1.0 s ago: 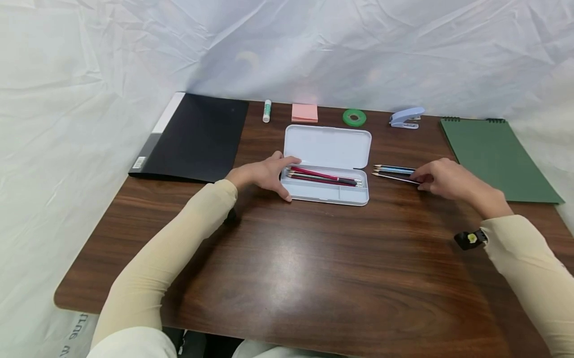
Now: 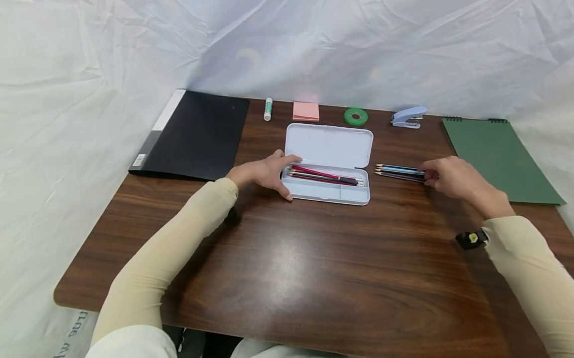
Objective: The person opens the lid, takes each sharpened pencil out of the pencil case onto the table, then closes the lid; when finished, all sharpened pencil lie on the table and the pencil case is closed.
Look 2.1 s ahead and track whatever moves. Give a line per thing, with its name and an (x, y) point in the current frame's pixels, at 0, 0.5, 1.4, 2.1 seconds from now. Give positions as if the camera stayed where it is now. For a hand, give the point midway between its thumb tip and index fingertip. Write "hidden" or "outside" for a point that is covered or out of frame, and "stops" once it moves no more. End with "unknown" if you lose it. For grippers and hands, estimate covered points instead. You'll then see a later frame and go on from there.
right hand: (430, 176) (431, 175) (428, 173) (379, 157)

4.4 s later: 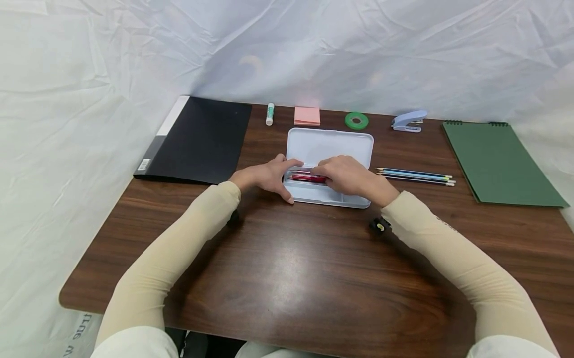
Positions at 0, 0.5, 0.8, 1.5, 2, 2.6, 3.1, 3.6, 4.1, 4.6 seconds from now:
red pencil with black end: (322, 178) (322, 178) (330, 176) (360, 176) (393, 180) (413, 183) stops
right hand: (320, 178) (321, 178) (328, 177) (360, 177) (393, 183) (416, 186) (421, 185) (425, 181) (425, 180) (423, 177)

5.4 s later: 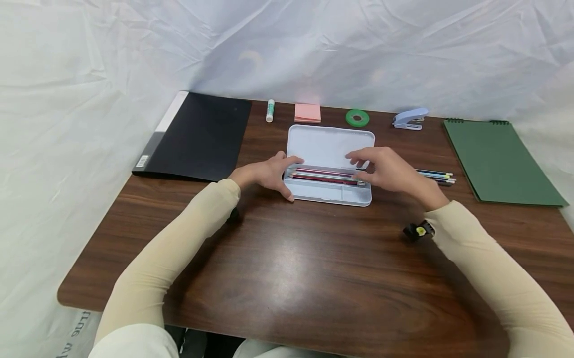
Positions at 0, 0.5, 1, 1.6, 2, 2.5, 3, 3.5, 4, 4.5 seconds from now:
red and white striped pencil: (327, 172) (327, 172) (327, 172) (321, 175) (322, 176) (322, 179) stops
right hand: (354, 168) (328, 177) (327, 177) (325, 178) (324, 177) (324, 178) (322, 182) stops

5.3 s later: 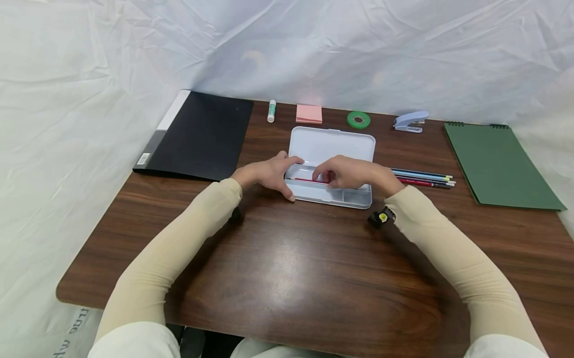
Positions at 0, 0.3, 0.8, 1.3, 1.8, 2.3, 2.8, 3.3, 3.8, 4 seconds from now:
red and white striped pencil: (326, 182) (332, 182) (352, 175) (383, 177) (408, 181) (415, 186) (415, 184) (416, 183) (399, 181) hidden
right hand: (323, 185) (329, 183) (352, 175) (383, 177) (410, 183) (420, 188) (422, 186) (426, 184) (407, 173) (393, 169)

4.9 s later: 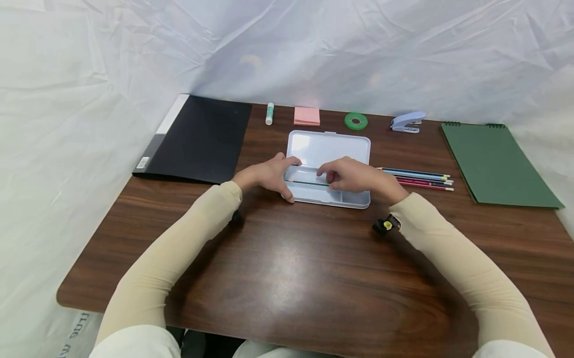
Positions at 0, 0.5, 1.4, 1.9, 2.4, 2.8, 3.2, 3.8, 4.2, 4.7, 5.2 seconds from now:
green and white striped pencil: (323, 184) (322, 184) (329, 183) (345, 181) (375, 183) (402, 188) (414, 190) stops
right hand: (326, 183) (323, 185) (327, 183) (348, 181) (377, 183) (404, 188) (418, 190) (422, 189) (423, 188) stops

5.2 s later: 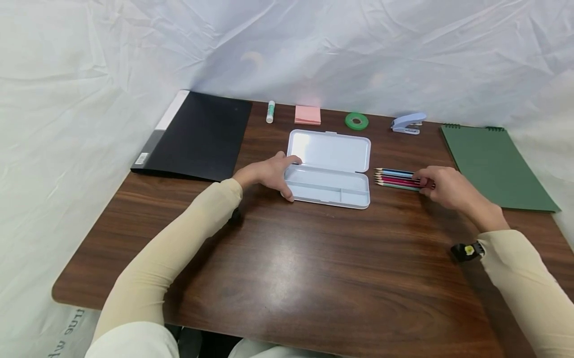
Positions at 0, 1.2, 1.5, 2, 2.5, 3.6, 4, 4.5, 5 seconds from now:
green and white striped pencil: (415, 189) (432, 191) stops
red and black striped pencil: hidden hidden hidden hidden (323, 184) (339, 180) (370, 179) (408, 187) (415, 191)
right hand: (422, 185) (324, 183) (323, 184) (322, 185) (323, 185) (342, 181) (375, 181) (410, 188) (421, 191)

